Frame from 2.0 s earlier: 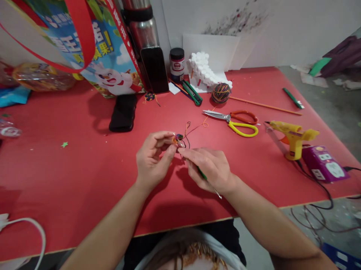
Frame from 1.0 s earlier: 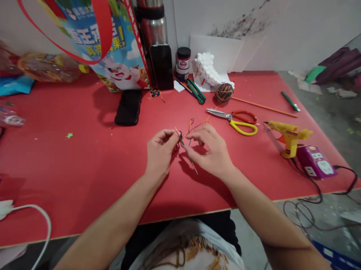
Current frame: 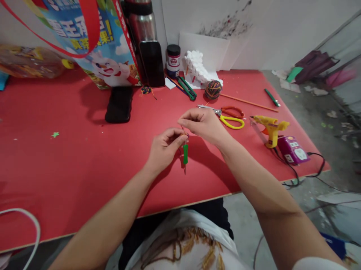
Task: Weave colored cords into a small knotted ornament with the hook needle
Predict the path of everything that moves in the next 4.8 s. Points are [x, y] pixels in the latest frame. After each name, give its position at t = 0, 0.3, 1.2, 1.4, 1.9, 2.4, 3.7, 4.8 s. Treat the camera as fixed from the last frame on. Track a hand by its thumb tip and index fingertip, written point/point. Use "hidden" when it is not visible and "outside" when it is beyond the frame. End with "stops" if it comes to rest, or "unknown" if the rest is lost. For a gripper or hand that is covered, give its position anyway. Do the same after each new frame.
green-handled crochet hook: [186, 154] [185, 149] [205, 146] [216, 137] [210, 138] [215, 132] [206, 129] [200, 134]
small multicolored knotted cord ornament: [184, 140] [176, 131] [179, 131] [181, 135] [183, 138] [177, 131] [184, 131] [185, 138]
left hand: [189, 136]/[187, 136] [180, 127]/[176, 129] [181, 131]/[178, 130] [183, 135]/[182, 135] [190, 139]/[187, 139] [179, 130]/[177, 130] [184, 134]/[180, 131] [190, 141]/[185, 136]
right hand: [179, 121]/[182, 125] [190, 144]/[186, 141] [197, 142]/[192, 144] [204, 135]/[203, 141] [203, 136]/[203, 140] [208, 124]/[195, 108] [190, 124]/[190, 130] [186, 130]/[188, 136]

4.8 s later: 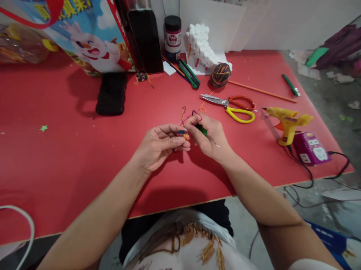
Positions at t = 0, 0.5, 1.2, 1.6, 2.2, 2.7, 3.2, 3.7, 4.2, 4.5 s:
green-handled crochet hook: [201, 130] [209, 123] [201, 134] [198, 135] [194, 140] [191, 141] [198, 137] [202, 133] stops
small multicolored knotted cord ornament: [183, 135] [180, 131] [181, 127] [180, 129] [177, 132] [177, 132] [174, 128] [181, 130] [180, 131] [178, 132]
left hand: [188, 139]/[184, 132] [183, 130]/[180, 125] [184, 129]/[182, 124] [181, 128]/[181, 128] [176, 127]/[179, 128] [179, 125]/[177, 127] [176, 126]/[173, 121] [183, 133]/[181, 126] [184, 135]/[183, 126] [180, 130]/[180, 125]
right hand: [184, 126]/[187, 132] [193, 116]/[197, 108] [184, 130]/[183, 134] [183, 131]/[184, 135] [182, 136]/[183, 140] [180, 137]/[183, 142] [185, 134]/[189, 141] [185, 130]/[189, 133] stops

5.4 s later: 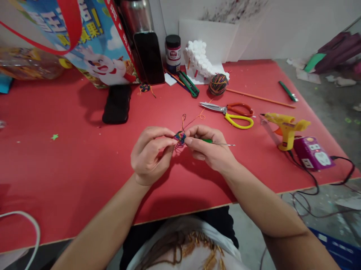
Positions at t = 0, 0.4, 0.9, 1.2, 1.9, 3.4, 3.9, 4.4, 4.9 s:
green-handled crochet hook: [206, 141] [209, 137] [209, 136] [208, 138] [199, 144] [232, 131] [202, 137] [203, 135] [197, 138]
small multicolored knotted cord ornament: [180, 137] [185, 134] [185, 136] [180, 134] [178, 138] [168, 132] [182, 136] [184, 135] [181, 136]
left hand: [174, 142]/[177, 142] [179, 142]/[180, 137] [181, 142]/[184, 133] [179, 135]/[178, 135] [178, 135]/[178, 132] [172, 133]/[173, 127] [181, 141]/[179, 127] [180, 137]/[178, 125] [179, 137]/[181, 132]
right hand: [183, 138]/[185, 139] [185, 136]/[188, 139] [186, 133]/[189, 140] [182, 137]/[186, 140] [182, 141]/[184, 145] [213, 111]/[209, 126] [178, 142]/[184, 144] [186, 133]/[197, 147] [181, 137]/[191, 150]

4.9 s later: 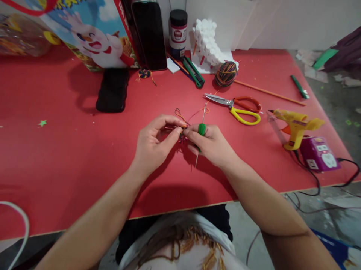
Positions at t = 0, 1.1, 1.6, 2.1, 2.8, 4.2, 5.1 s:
green-handled crochet hook: [201, 133] [211, 132] [213, 130] [214, 129] [213, 131] [211, 132] [203, 144]
small multicolored knotted cord ornament: [184, 130] [175, 124] stops
left hand: [181, 130]/[184, 125] [182, 129]/[179, 120] [181, 130]/[179, 120] [181, 131]/[180, 119] [182, 130]/[182, 118] stops
right hand: [183, 130]/[193, 145] [197, 123]/[188, 120] [199, 120]/[191, 118] [200, 119]/[192, 117] [200, 122]/[191, 119] [197, 122]/[189, 127] [189, 137]/[178, 135]

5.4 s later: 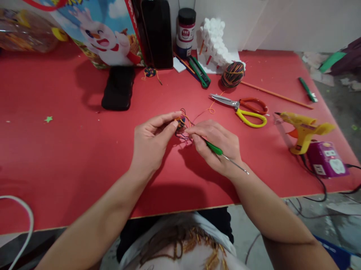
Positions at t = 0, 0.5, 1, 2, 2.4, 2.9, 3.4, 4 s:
green-handled crochet hook: [212, 146] [208, 148] [201, 150] [201, 147] [198, 146] [187, 142] [183, 148] [185, 159]
small multicolored knotted cord ornament: [180, 124] [179, 123] [176, 123] [180, 125] [184, 126] [182, 121] [184, 125] [192, 139]
left hand: [180, 123]/[181, 113] [180, 123]/[179, 115] [177, 122]/[168, 118] [191, 127]/[188, 118] [190, 127]/[188, 118] [181, 121]/[181, 115] [186, 126]/[182, 121] [197, 139]/[194, 134]
right hand: [196, 140]/[184, 136] [192, 143]/[181, 135] [187, 143]/[176, 135] [186, 138]/[184, 122] [184, 138]/[185, 120] [177, 138]/[188, 125] [192, 131]/[197, 131] [198, 121]/[199, 121]

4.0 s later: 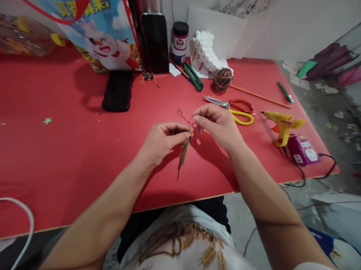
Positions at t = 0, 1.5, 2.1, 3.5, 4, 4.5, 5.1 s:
green-handled crochet hook: [184, 152] [205, 138] [204, 138] [205, 136] [212, 135] [209, 129] [208, 131]
small multicolored knotted cord ornament: [191, 134] [186, 123] [180, 119] [177, 117] [181, 122] [184, 124] [184, 122]
left hand: [195, 134]/[192, 130] [187, 124]/[186, 118] [183, 123]/[180, 115] [175, 118]/[175, 119] [178, 120]/[179, 119] [184, 124]/[182, 123] [184, 123]/[182, 122]
right hand: [195, 118]/[196, 118] [193, 135]/[189, 131] [198, 137]/[192, 127] [200, 137]/[192, 126] [206, 132]/[198, 128] [209, 121]/[199, 123] [207, 124]/[207, 134]

